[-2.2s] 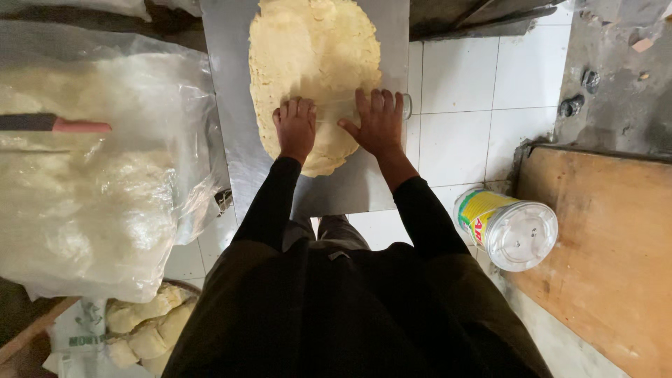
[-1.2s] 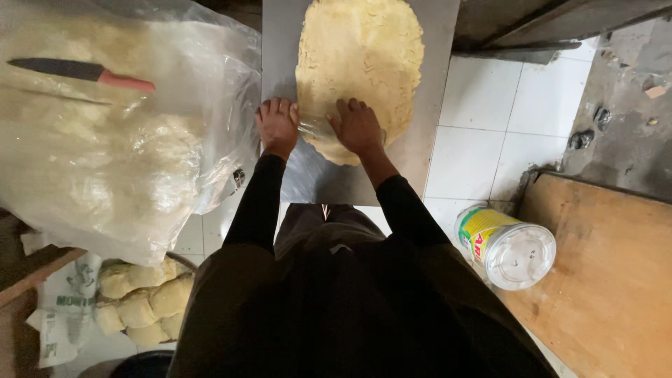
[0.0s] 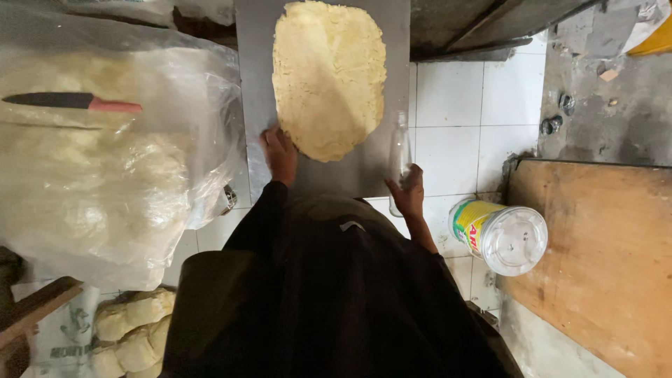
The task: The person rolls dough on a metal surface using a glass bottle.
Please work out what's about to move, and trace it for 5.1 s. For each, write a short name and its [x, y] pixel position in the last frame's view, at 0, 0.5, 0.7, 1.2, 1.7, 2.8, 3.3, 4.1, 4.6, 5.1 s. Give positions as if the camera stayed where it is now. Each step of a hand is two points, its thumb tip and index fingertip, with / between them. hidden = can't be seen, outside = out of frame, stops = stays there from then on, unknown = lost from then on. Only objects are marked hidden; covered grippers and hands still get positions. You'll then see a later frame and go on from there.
clear glass bottle: [400, 165] [411, 162] [417, 159] [403, 146] [375, 143] [108, 175] [0, 154] [44, 134] [51, 158] [51, 158]
flattened sheet of dough: [329, 80] [329, 80] [329, 80] [329, 80] [329, 80] [329, 80] [329, 80] [329, 80] [329, 80] [330, 101]
left hand: [289, 134]/[279, 127] [334, 159]/[337, 148] [341, 164]/[338, 153] [346, 163]/[341, 143] [320, 156]/[304, 133] [81, 158]/[71, 180] outside [65, 125]/[20, 148] [187, 93]/[175, 81] [296, 42]/[287, 15]
right hand: [386, 181]/[409, 166] [395, 177]/[420, 164] [401, 178]/[425, 167] [394, 171]/[414, 152] [372, 171]/[387, 149] [305, 156]/[302, 142] [334, 184]/[335, 172] [338, 187]/[340, 177] [360, 152]/[362, 144] [379, 65]/[382, 50]

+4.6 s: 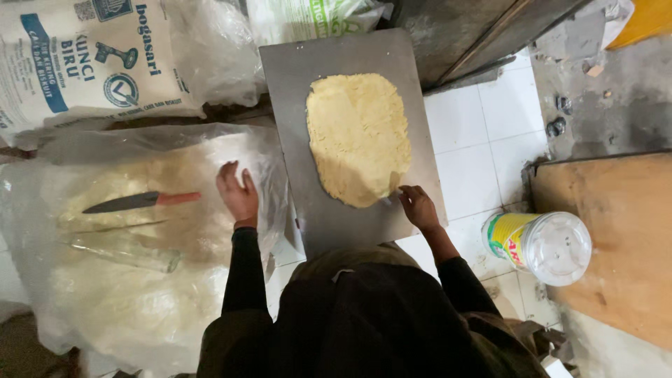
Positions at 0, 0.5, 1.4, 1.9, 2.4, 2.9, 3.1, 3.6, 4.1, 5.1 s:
flattened sheet of dough: [358, 138] [363, 154] [360, 151] [360, 149] [370, 156] [392, 118] [409, 88] [361, 148] [356, 145] [354, 152]
left hand: [245, 171]/[235, 162] [329, 109]/[320, 89] [323, 104]/[317, 97] [341, 109]/[327, 100] [355, 129]/[347, 121] [385, 97]/[381, 80] [379, 114]/[372, 95] [316, 232]/[307, 219] [325, 186]/[311, 175] [316, 170]/[307, 167]
right hand: [402, 195]/[402, 188] [402, 115]/[402, 103] [386, 108]/[393, 101] [379, 114]/[384, 103] [394, 131]/[392, 122] [443, 107]/[436, 98] [459, 114]/[461, 94] [408, 226]/[409, 208] [403, 169]/[404, 162] [406, 128]/[404, 125]

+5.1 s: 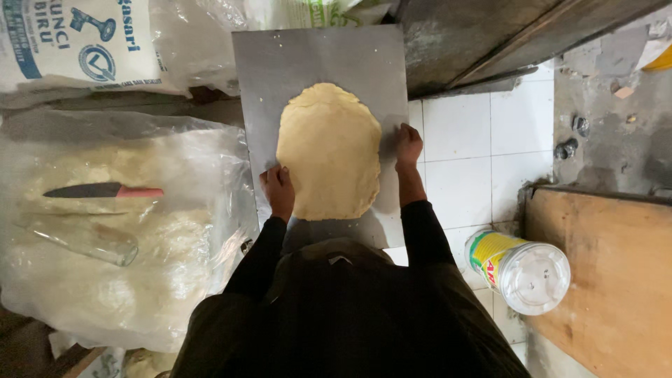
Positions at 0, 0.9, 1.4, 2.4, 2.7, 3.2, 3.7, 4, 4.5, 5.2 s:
left hand: [286, 169]/[277, 164] [286, 111]/[279, 107] [313, 105]/[307, 89] [318, 105]/[314, 101] [315, 104]/[312, 96] [319, 106]/[314, 84] [321, 116]/[314, 94] [301, 130]/[284, 105] [308, 169]/[292, 148] [322, 217]/[318, 190]
right hand: [389, 130]/[388, 126] [370, 99]/[372, 96] [333, 94]/[332, 80] [332, 102]/[340, 96] [328, 105]/[332, 88] [324, 116]/[327, 88] [326, 115]/[332, 84] [342, 120]/[359, 89] [347, 165]/[362, 137] [352, 216]/[340, 194]

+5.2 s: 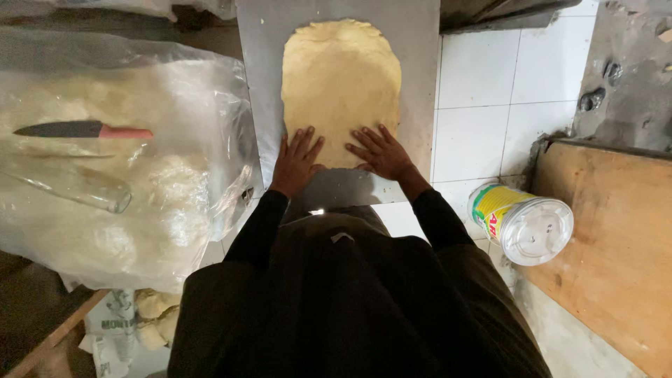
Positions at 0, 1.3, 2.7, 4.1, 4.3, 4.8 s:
clear glass bottle: [68, 185] [68, 185] [68, 185] [351, 130] [357, 137] [356, 150]
left hand: [325, 168]/[322, 137] [314, 158]/[318, 143] [169, 138]/[130, 135] [359, 161]/[326, 129] [377, 154]/[350, 120] [350, 165]/[358, 142]
right hand: [356, 169]/[345, 143] [341, 165]/[339, 145] [334, 166]/[330, 157] [360, 164]/[372, 144] [355, 179]/[363, 159] [379, 168]/[388, 147]

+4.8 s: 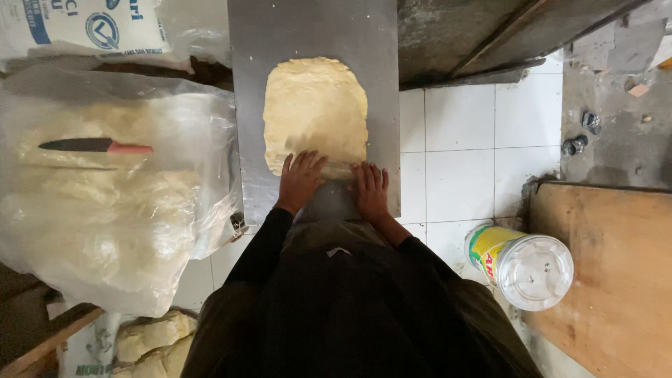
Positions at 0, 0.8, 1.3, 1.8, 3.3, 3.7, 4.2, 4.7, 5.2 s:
clear glass bottle: [331, 171] [334, 130] [333, 85] [338, 123] [306, 76] [302, 117] [334, 125] [329, 82] [328, 98]
flattened sheet of dough: [315, 118] [320, 129] [322, 124] [323, 116] [323, 134] [325, 126] [319, 129] [318, 129] [322, 116]
left hand: [321, 180]/[326, 159] [313, 103]/[309, 107] [305, 49]/[301, 60] [328, 136]/[318, 109] [273, 33]/[269, 45] [281, 109]/[272, 102] [311, 113]/[305, 104] [300, 46]/[299, 49] [299, 73]/[296, 71]
right hand: [350, 186]/[356, 166] [359, 103]/[364, 102] [362, 53]/[369, 54] [354, 135]/[360, 100] [323, 38]/[334, 38] [315, 123]/[322, 92] [349, 121]/[360, 101] [361, 42]/[366, 45] [350, 71]/[367, 61]

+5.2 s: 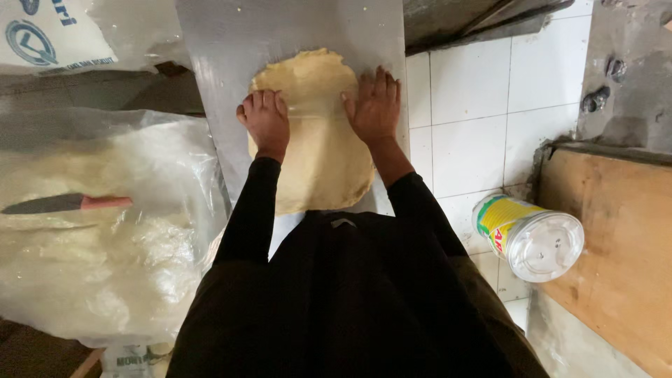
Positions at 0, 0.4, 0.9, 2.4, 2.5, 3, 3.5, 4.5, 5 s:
clear glass bottle: [317, 109] [325, 160] [331, 216] [292, 210] [294, 178] [311, 194] [312, 218] [311, 237] [308, 213]
flattened sheet of dough: [312, 131] [308, 133] [311, 144] [308, 150] [309, 150] [309, 140] [309, 148] [308, 143] [304, 135]
left hand: [281, 94]/[276, 91] [304, 151]/[296, 151] [317, 221]/[304, 204] [271, 208]/[251, 201] [276, 176]/[256, 175] [289, 193]/[280, 192] [296, 232]/[280, 212] [293, 248]/[283, 232] [284, 206]/[275, 204]
right hand: [346, 92]/[365, 76] [336, 155]/[355, 140] [350, 225]/[362, 196] [320, 217]/[320, 189] [326, 193]/[329, 161] [330, 180]/[340, 161] [338, 227]/[342, 202] [338, 245]/[339, 227] [329, 206]/[336, 194]

